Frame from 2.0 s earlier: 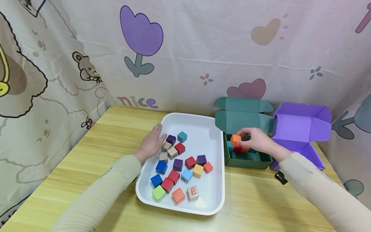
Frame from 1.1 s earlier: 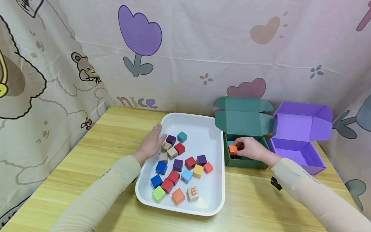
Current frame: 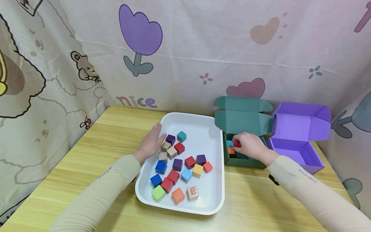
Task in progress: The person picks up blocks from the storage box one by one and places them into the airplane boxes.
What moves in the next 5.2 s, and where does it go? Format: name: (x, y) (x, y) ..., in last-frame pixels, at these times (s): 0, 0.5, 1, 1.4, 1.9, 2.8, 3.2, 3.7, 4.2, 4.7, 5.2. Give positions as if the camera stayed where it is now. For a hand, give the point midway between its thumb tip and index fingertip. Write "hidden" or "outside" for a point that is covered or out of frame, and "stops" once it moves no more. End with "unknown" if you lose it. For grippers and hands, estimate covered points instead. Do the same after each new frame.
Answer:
teal block: (181, 137) (181, 137) (181, 137) (181, 137) (180, 137) (180, 133) (187, 132) (194, 130) (209, 129) (223, 132) (237, 140)
right hand: (231, 148) (211, 124) (178, 119) (176, 129) (176, 137) (177, 134) (184, 132) (191, 130) (207, 129) (222, 133) (236, 140)

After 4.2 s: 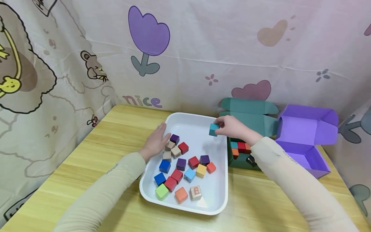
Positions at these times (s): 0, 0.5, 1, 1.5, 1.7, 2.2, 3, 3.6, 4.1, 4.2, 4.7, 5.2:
teal block: (214, 130) (228, 133) (241, 141) (246, 149) (245, 150) (244, 151) stops
right hand: (211, 129) (226, 134) (241, 142) (245, 150) (244, 151) (242, 152) (242, 154) (240, 146) (206, 116) (197, 117) (175, 121) (172, 135)

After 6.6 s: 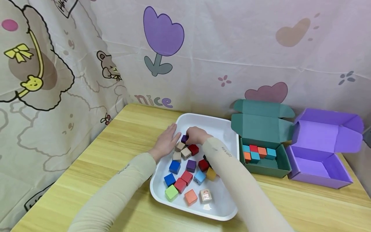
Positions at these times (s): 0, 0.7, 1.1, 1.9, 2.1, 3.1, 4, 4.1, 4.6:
dark purple block: (185, 139) (187, 136) (191, 134) (210, 129) (222, 127) (252, 135) (269, 149) (269, 150) (269, 155)
right hand: (181, 142) (184, 137) (188, 134) (206, 130) (218, 127) (250, 136) (267, 150) (267, 151) (266, 156)

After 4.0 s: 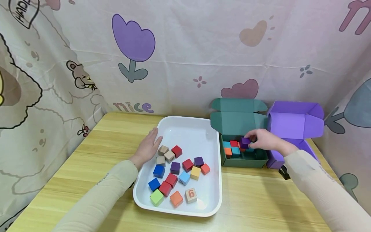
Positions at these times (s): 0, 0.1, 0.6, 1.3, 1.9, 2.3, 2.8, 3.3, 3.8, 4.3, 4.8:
dark purple block: (245, 143) (245, 144) (245, 149) (243, 150) stops
right hand: (245, 144) (245, 145) (244, 150) (243, 151) (242, 152) (243, 154) (237, 146) (205, 122) (174, 127) (172, 145) (173, 152)

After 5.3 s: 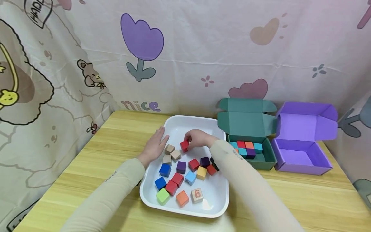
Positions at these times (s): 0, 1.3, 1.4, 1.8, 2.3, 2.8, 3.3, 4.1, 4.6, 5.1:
red block: (185, 146) (215, 129) (220, 130) (240, 135) (256, 142) (262, 148) (261, 151) (259, 152) stops
right hand: (182, 147) (213, 129) (218, 129) (238, 134) (257, 144) (262, 150) (261, 153) (260, 155) (247, 145) (200, 119)

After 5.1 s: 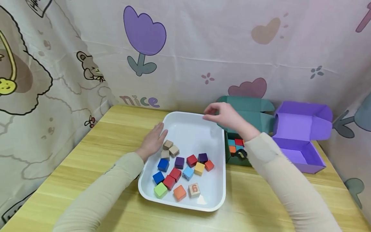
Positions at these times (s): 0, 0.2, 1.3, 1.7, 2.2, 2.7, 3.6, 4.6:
plain wooden block: (168, 145) (168, 145) (168, 145) (167, 145) (169, 139) (179, 129) (206, 131) (235, 140)
right hand: (200, 116) (183, 116) (165, 145) (164, 147) (165, 142) (175, 129) (205, 131) (235, 140)

